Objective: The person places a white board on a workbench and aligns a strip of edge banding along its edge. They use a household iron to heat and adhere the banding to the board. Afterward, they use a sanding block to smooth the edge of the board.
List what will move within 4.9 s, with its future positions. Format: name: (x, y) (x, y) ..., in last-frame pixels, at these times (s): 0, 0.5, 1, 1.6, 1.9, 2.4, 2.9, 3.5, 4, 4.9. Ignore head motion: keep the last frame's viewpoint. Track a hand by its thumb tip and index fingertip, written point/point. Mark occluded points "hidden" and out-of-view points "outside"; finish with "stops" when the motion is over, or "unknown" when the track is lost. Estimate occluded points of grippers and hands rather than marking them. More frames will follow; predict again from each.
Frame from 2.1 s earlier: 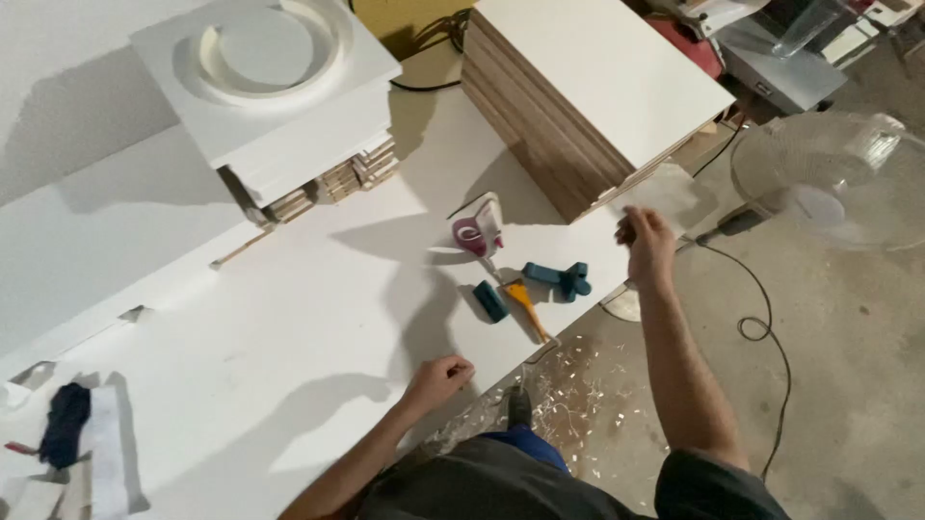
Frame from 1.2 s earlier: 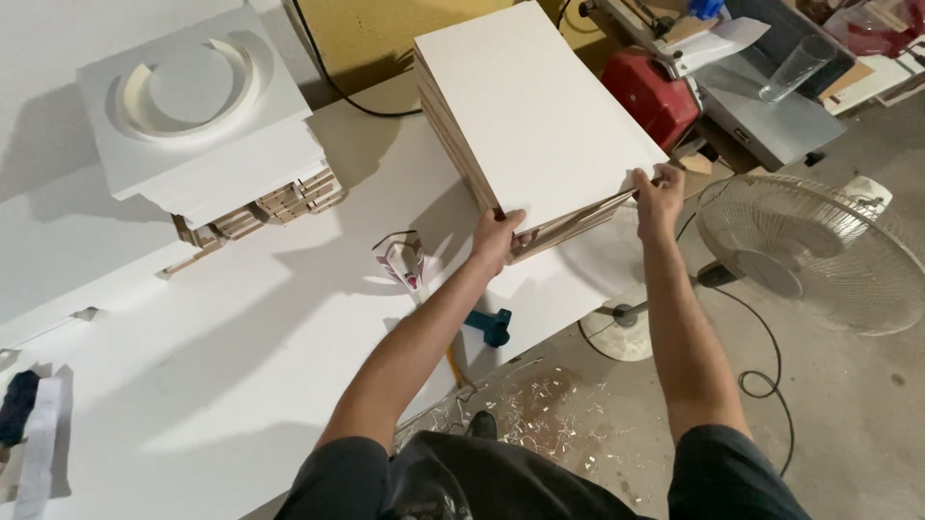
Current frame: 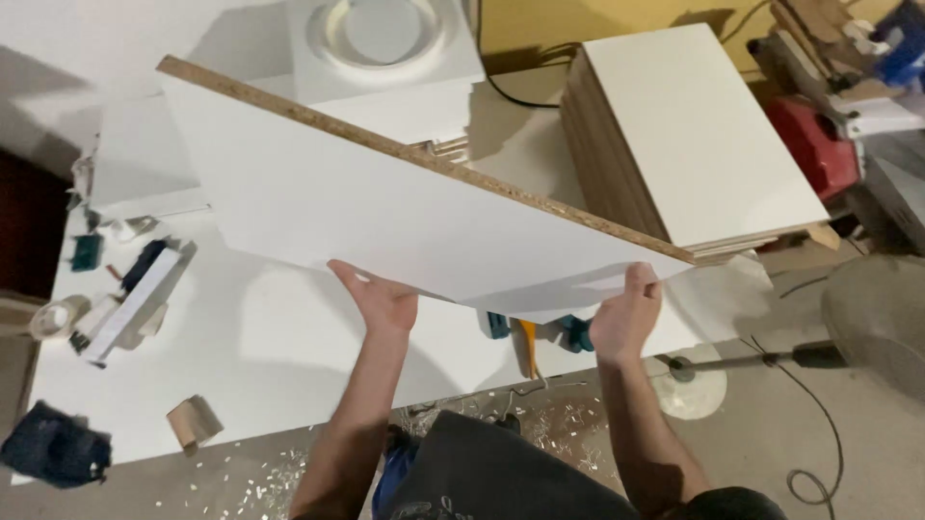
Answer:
white laminated chipboard panel: (412, 214) (271, 227) (304, 281) (306, 295) (305, 292) (311, 294) (310, 290) (295, 288) (274, 292) (274, 292)
left hand: (324, 260)/(383, 233) (221, 291)/(233, 287) (247, 315)/(288, 314) (259, 332)/(304, 326) (246, 335)/(307, 336) (182, 351)/(188, 349) (217, 335)/(227, 298) (180, 373)/(179, 399) (250, 347)/(255, 344) (243, 371)/(238, 395)
right hand: (642, 283)/(643, 275) (426, 237)/(403, 222) (448, 235)/(480, 239) (420, 239)/(439, 226) (416, 236)/(433, 222) (438, 238)/(448, 226) (449, 242)/(466, 235) (433, 241)/(456, 238) (441, 274)/(431, 269) (358, 49)/(355, 57)

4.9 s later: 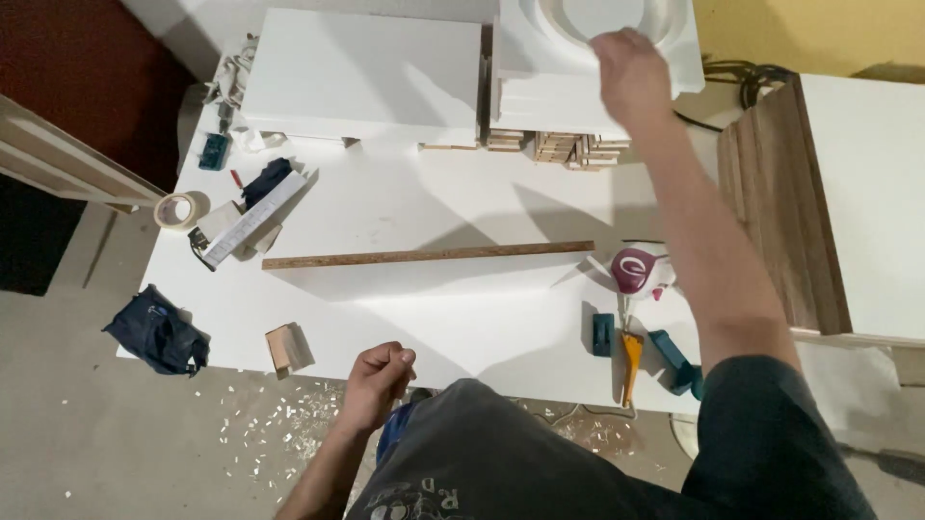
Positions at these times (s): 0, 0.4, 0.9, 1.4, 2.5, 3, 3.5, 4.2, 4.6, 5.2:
white edge banding strip: hidden hidden (602, 60) (586, 47) (386, 317) (409, 285) (425, 259) stops
folded printed paper sheet: (254, 218) (254, 218) (254, 218) (254, 218) (254, 218) (254, 218) (254, 218) (254, 218) (254, 218) (269, 205)
left hand: (410, 354)/(402, 378) (405, 340)/(408, 360) (408, 341)/(413, 358) (406, 339)/(411, 354) (295, 322)/(319, 300) (277, 296)/(274, 286) (269, 263)/(261, 254) (272, 261)/(269, 255) (273, 258)/(273, 257) (253, 248)/(240, 231)
right hand: (607, 49)/(594, 55) (622, 49)/(614, 59) (616, 50)/(620, 59) (603, 55)/(609, 52) (554, 330)/(555, 320) (598, 272)/(597, 271) (594, 248)/(595, 240) (597, 240)/(597, 237) (595, 240)/(596, 238) (602, 245)/(607, 239)

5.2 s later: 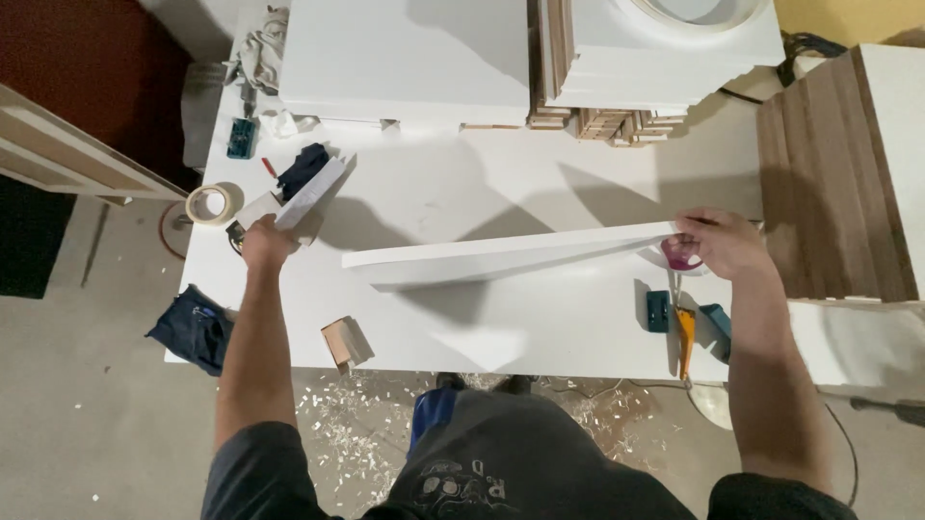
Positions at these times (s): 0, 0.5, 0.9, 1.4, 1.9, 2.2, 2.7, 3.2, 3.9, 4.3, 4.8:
folded printed paper sheet: (309, 194) (421, 155) (563, 236) (563, 238) (616, 237) (629, 233) (635, 230) (629, 234) (624, 237) (603, 241) (603, 241)
purple and white clothes iron: (689, 250) (689, 250) (689, 250) (689, 250) (689, 250) (689, 250) (700, 229) (755, 206) (713, 224) (669, 226) (602, 230)
left hand: (297, 239)/(279, 223) (356, 180)/(355, 166) (512, 217)/(509, 219) (497, 217)/(502, 198) (579, 239)/(585, 238) (599, 236)/(602, 234) (606, 234)/(604, 235) (607, 237)/(603, 237) (610, 235)/(609, 236) (555, 245)/(557, 243) (515, 251)/(517, 250)
right hand: (678, 224)/(680, 218) (680, 223)/(679, 220) (671, 219)/(669, 214) (668, 217)/(665, 213) (679, 218)/(676, 211) (687, 241)/(686, 239) (690, 262)/(703, 255) (796, 196)/(815, 207) (730, 211)/(745, 200) (679, 214)/(697, 204) (601, 220)/(623, 209)

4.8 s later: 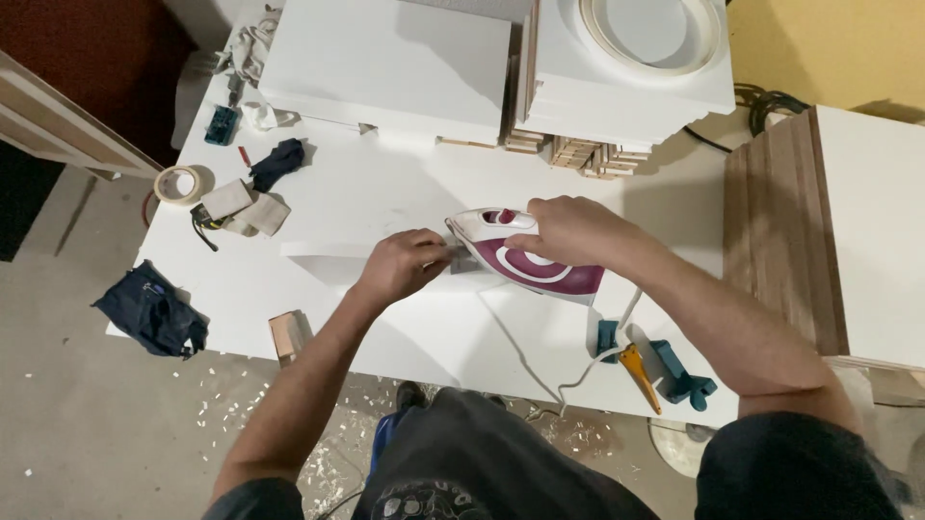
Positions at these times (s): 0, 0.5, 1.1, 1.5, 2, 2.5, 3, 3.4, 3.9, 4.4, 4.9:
purple and white clothes iron: (530, 251) (642, 257) (567, 255) (531, 254) (654, 259) (598, 257) (526, 254) (603, 255) (625, 259) (561, 252) (525, 255)
left hand: (445, 263)/(445, 262) (445, 258)/(448, 259) (445, 260)/(449, 260) (444, 262)/(447, 262) (446, 256)/(444, 262) (445, 258)/(447, 259) (445, 261)/(446, 259) (445, 259)/(445, 258) (446, 254)/(444, 259) (452, 273)/(447, 277) (456, 270)/(442, 286)
right hand: (512, 238)/(541, 231) (635, 242)/(664, 238) (549, 240)/(579, 235) (512, 244)/(543, 232) (645, 244)/(675, 238) (583, 251)/(612, 238) (509, 240)/(538, 234) (589, 249)/(622, 238) (612, 249)/(642, 241) (542, 247)/(576, 235) (504, 240)/(537, 234)

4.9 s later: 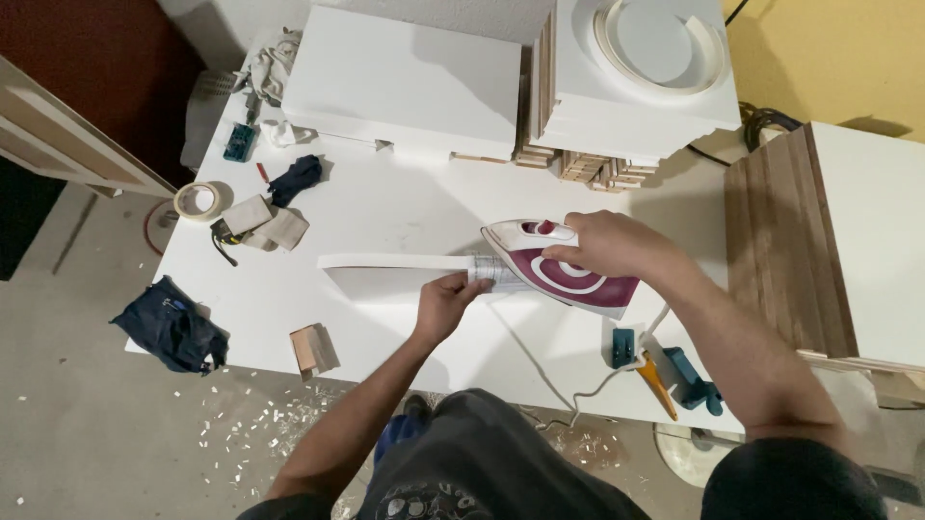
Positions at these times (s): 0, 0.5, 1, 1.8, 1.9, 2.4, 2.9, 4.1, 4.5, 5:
folded printed paper sheet: (520, 274) (451, 272) (419, 272) (419, 272) (419, 272) (419, 272) (419, 272) (405, 272) (366, 272) (364, 285)
purple and white clothes iron: (561, 264) (485, 264) (452, 262) (417, 264) (422, 264) (478, 264) (441, 263) (444, 264) (393, 262) (339, 261)
left hand: (487, 281)/(473, 297) (425, 280)/(416, 295) (358, 268)/(359, 261) (351, 268)/(349, 272) (351, 268)/(349, 270) (351, 268)/(349, 270) (352, 271)/(350, 270) (367, 275)/(361, 280) (326, 277)/(325, 283) (325, 281)/(324, 281)
right hand: (547, 250)/(575, 244) (466, 250)/(502, 240) (433, 250)/(470, 239) (396, 252)/(432, 239) (405, 253)/(441, 241) (459, 254)/(496, 245) (419, 252)/(457, 238) (423, 253)/(463, 241) (366, 250)/(410, 236) (305, 252)/(348, 233)

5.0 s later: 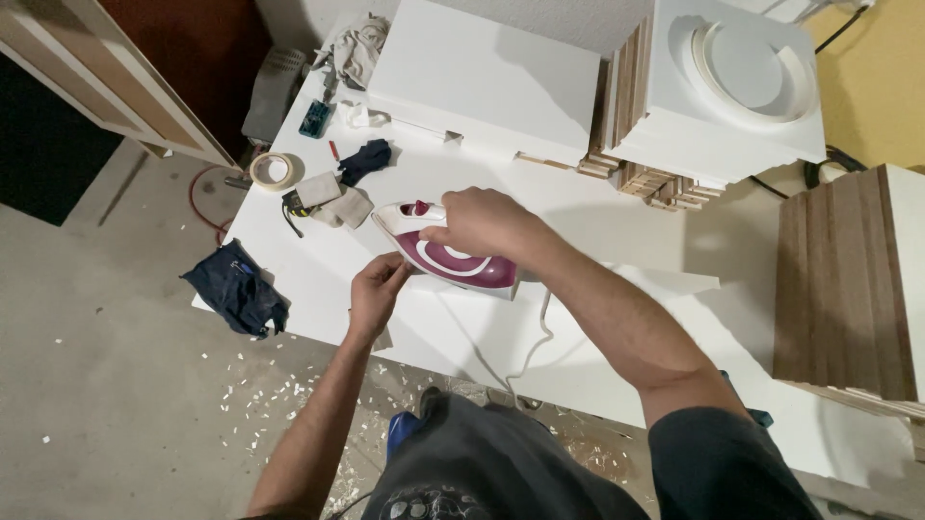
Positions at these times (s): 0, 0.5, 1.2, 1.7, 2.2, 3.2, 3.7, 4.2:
folded printed paper sheet: (462, 272) (459, 271) (463, 274) (463, 269) (463, 265) (506, 271) (581, 285) (645, 291)
purple and white clothes iron: (448, 246) (451, 248) (443, 246) (459, 245) (475, 246) (533, 253) (623, 268) (711, 282)
left hand: (414, 263)/(411, 263) (414, 264)/(412, 263) (411, 263)/(409, 263) (414, 260)/(412, 262) (412, 261)/(409, 260) (472, 273)/(469, 274) (542, 283)/(536, 284) (593, 289)/(585, 288)
right hand: (423, 233)/(456, 219) (429, 233)/(461, 220) (416, 236)/(450, 219) (437, 234)/(468, 219) (453, 233)/(486, 221) (513, 241)/(542, 232) (607, 255)/(630, 247) (700, 269)/(713, 258)

